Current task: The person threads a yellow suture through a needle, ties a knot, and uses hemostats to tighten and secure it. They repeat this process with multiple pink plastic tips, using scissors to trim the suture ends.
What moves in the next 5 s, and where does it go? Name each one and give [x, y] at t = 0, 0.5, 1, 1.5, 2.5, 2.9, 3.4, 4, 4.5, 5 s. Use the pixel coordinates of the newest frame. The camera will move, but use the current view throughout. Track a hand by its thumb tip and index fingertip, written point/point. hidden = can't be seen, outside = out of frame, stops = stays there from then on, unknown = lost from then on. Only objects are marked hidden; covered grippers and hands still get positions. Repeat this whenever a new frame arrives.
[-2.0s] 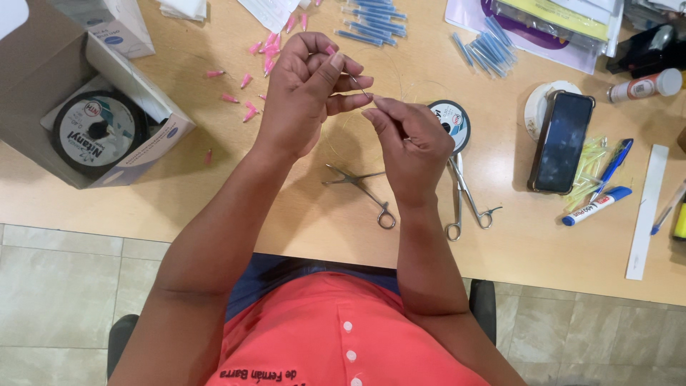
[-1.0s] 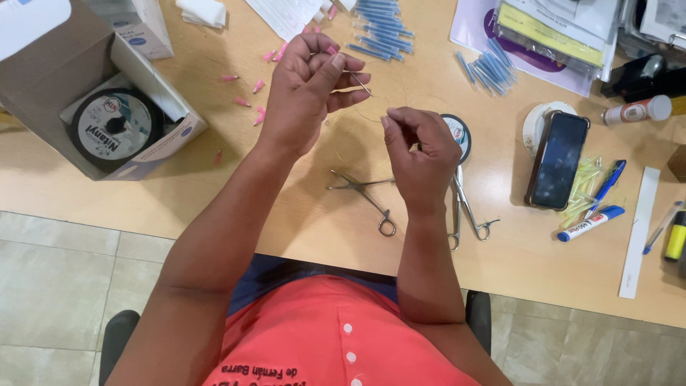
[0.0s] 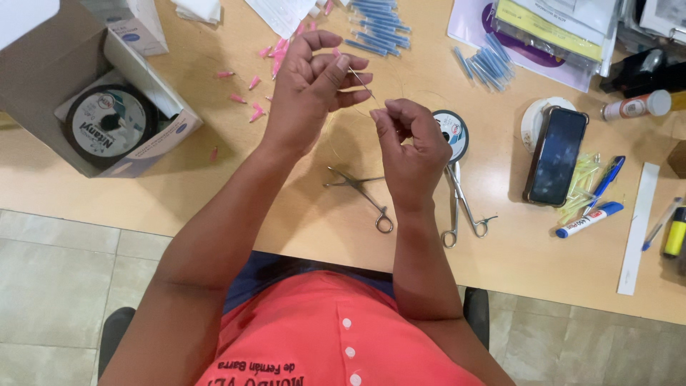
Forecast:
metal hypodermic needle: [360, 81] [360, 88] [369, 100] [370, 99] [363, 92] [374, 103] [389, 151] [385, 147] [382, 153] [381, 147]
pink plastic needle hub: [337, 53] [340, 58] [354, 69] [354, 69] [341, 59] [355, 71] [395, 134] [390, 130] [386, 127] [385, 122]
yellow suture thread: [370, 115] [375, 117] [378, 122] [375, 121] [377, 119] [379, 121] [400, 105] [388, 121] [401, 121] [411, 119]
left hand: [344, 60]/[338, 49] [348, 66]/[344, 60] [360, 76]/[355, 67] [361, 76]/[356, 62] [351, 67]/[345, 60] [362, 79]/[358, 65] [397, 142]/[405, 133] [390, 129]/[396, 120] stops
right hand: [378, 114]/[390, 107] [375, 128]/[391, 111] [365, 132]/[396, 110] [377, 124]/[403, 112] [389, 121]/[390, 125] [374, 123]/[396, 105] [408, 113]/[411, 109] [399, 115]/[405, 102] [414, 105]/[430, 92] [448, 97]/[457, 94]

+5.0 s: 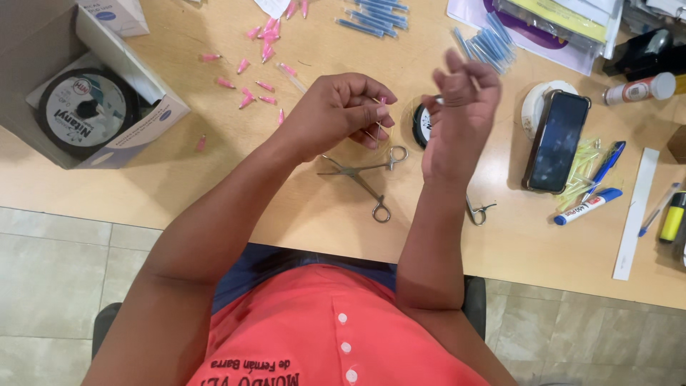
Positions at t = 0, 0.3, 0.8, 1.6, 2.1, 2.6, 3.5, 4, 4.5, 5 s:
metal hypodermic needle: [378, 129] [379, 131] [377, 132] [376, 135] [377, 131] [379, 136] [378, 148] stops
pink plastic needle hub: [383, 102] [384, 106] [382, 107] [383, 104] [382, 103] [386, 108] [389, 117] stops
yellow suture thread: [409, 99] [401, 104] [386, 100] [415, 94] [413, 96] [395, 103] [399, 108] [480, 112] [490, 101] [477, 112]
left hand: [385, 111]/[391, 104] [389, 115]/[394, 106] [386, 110]/[394, 110] [384, 108]/[393, 105] [384, 108]/[393, 104] [388, 113]/[396, 110] [389, 125]/[397, 122] [390, 123]/[399, 104] [389, 126]/[398, 98] [391, 129]/[397, 120]
right hand: [449, 75]/[459, 71] [418, 81]/[421, 84] [388, 95]/[393, 88] [465, 76]/[467, 68] [458, 76]/[459, 68] [399, 94]/[400, 81] [404, 100]/[402, 92] [399, 100]/[412, 91] [410, 93]/[409, 99] [409, 92]/[407, 95]

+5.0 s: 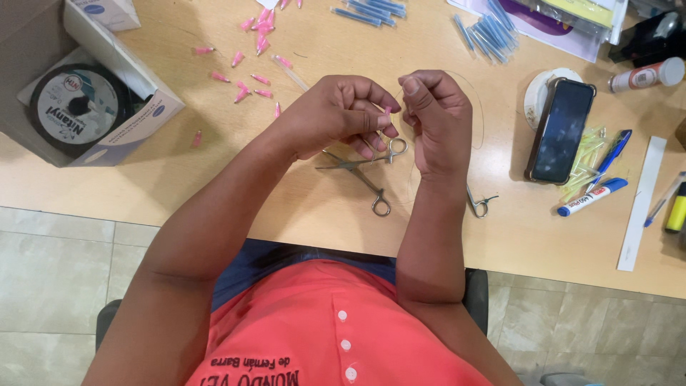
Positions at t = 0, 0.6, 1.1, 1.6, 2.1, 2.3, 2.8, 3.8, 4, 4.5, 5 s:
metal hypodermic needle: [379, 136] [379, 133] [340, 46] [356, 55] [361, 55] [367, 58] [373, 67] [370, 42] [374, 47] [390, 65] [393, 64]
pink plastic needle hub: [387, 112] [386, 108] [313, 20] hidden hidden hidden [344, 39] [339, 35] hidden hidden hidden
yellow suture thread: [477, 102] [471, 99] [345, 115] [354, 115] [356, 108] [361, 112] [365, 115] [371, 104] [380, 99] [399, 94] [401, 92]
curved steel hemostat: [356, 168] [356, 168] [356, 168] [358, 164] [359, 165] [360, 166] [332, 196] [351, 129] [361, 96] stops
left hand: [389, 121]/[395, 111] [387, 115]/[390, 110] [314, 19]/[315, 19] [327, 30]/[329, 29] [336, 32]/[333, 29] [341, 34]/[340, 32] [349, 43]/[345, 37] [334, 38]/[330, 34] [339, 42]/[336, 36] [362, 60]/[356, 54] [362, 63]/[359, 56]
right hand: [407, 82]/[405, 85] [410, 77]/[401, 77] [388, 187]/[383, 163] [363, 172]/[367, 160] [438, 187]/[438, 174] [388, 203]/[384, 170] [377, 211]/[362, 183] [326, 173]/[333, 162] [330, 136]/[340, 134] [332, 139]/[347, 143] [332, 138]/[345, 146]

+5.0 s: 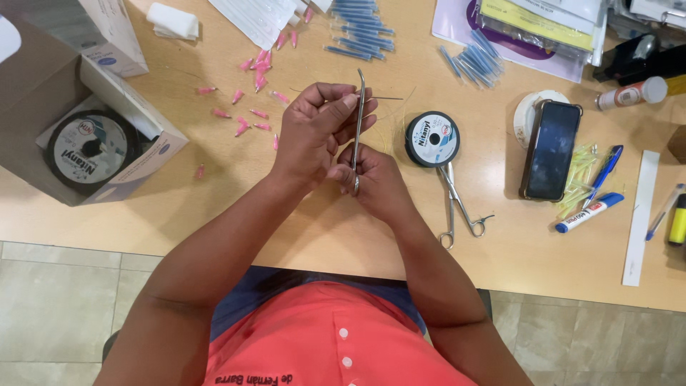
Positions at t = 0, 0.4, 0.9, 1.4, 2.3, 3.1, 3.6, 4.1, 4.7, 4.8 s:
metal hypodermic needle: [383, 98] [385, 95] [381, 99] [381, 98] [367, 96] [379, 103] [366, 85] [380, 94] [383, 103] [392, 104]
pink plastic needle hub: hidden hidden hidden hidden hidden hidden [338, 82] [348, 94] hidden hidden
yellow suture thread: [391, 123] [389, 126] [387, 124] [386, 125] [384, 124] [388, 127] [365, 144] [360, 149] [356, 154] [357, 154]
curved steel hemostat: [358, 130] [364, 127] [363, 131] [364, 129] [358, 130] [360, 131] [353, 197] [333, 199] stops
left hand: [353, 98]/[350, 91] [354, 94]/[354, 95] [355, 97]/[355, 101] [354, 95]/[355, 100] [345, 96]/[350, 102] [351, 98]/[355, 102] [334, 81]/[340, 87] [343, 92]/[354, 100] [357, 106]/[365, 113] [358, 106]/[365, 113]
right hand: [329, 166]/[342, 173] [334, 166]/[344, 173] [336, 170]/[347, 175] [338, 164]/[350, 175] [339, 172]/[346, 185] [330, 170]/[348, 174] [352, 241]/[371, 203] [349, 215]/[354, 186] [366, 110]/[370, 109] [378, 110]/[377, 112]

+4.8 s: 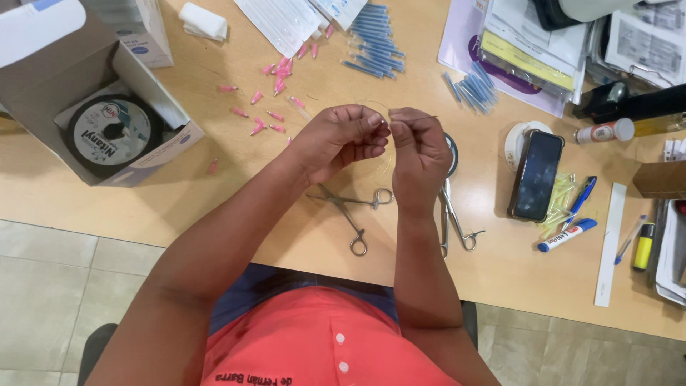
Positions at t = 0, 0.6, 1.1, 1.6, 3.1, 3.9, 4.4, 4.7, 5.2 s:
metal hypodermic needle: [413, 118] [390, 118] [441, 123] [408, 113] [412, 111] [389, 119] [430, 119] [383, 120] [458, 112]
yellow suture thread: [373, 161] [371, 156] [383, 148] [381, 146] [384, 134] [376, 149] [384, 134] [372, 149] [390, 129]
left hand: [378, 118]/[382, 125] [373, 112]/[374, 117] [363, 105]/[360, 111] [369, 110]/[370, 117] [366, 110]/[364, 119] [369, 112]/[368, 118] [364, 110]/[360, 116] [372, 116]/[368, 124] [363, 109]/[359, 116]
right hand: [399, 121]/[398, 124] [387, 120]/[390, 122] [421, 122]/[425, 120] [403, 115]/[405, 120] [410, 116]/[411, 115] [391, 118]/[391, 120] [416, 120]/[418, 118] [382, 123]/[385, 122] [433, 116]/[437, 112]

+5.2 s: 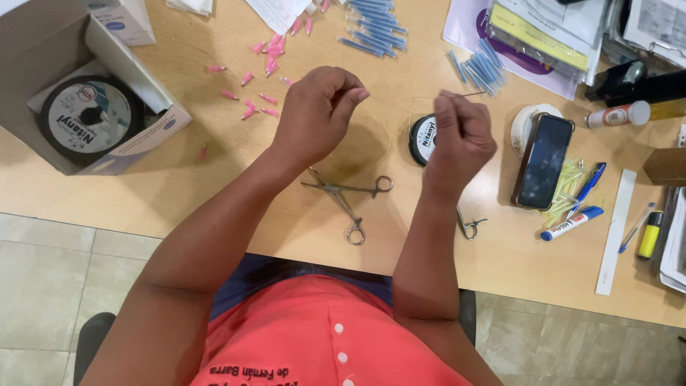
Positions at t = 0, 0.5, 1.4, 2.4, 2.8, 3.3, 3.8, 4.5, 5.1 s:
metal hypodermic needle: [465, 94] [425, 85] [436, 84] [454, 84] [389, 105] hidden hidden [382, 131] [377, 140]
yellow suture thread: [391, 113] [389, 94] [393, 92] [364, 118] [374, 129] [348, 117] [380, 80] [367, 77] [372, 75]
left hand: [362, 91]/[358, 98] [362, 88]/[362, 94] [361, 89]/[359, 96] [288, 20]/[287, 34] [308, 75]/[294, 56] [336, 131]/[320, 137] [355, 126]/[355, 125] [383, 141]/[380, 136] [384, 144]/[380, 138]
right hand: [438, 99]/[443, 94] [415, 96]/[418, 95] [425, 95]/[426, 94] [442, 95]/[438, 106] [387, 110]/[387, 107] [359, 129]/[356, 137] [392, 114]/[393, 105] [390, 117]/[387, 116] [396, 113]/[392, 114]

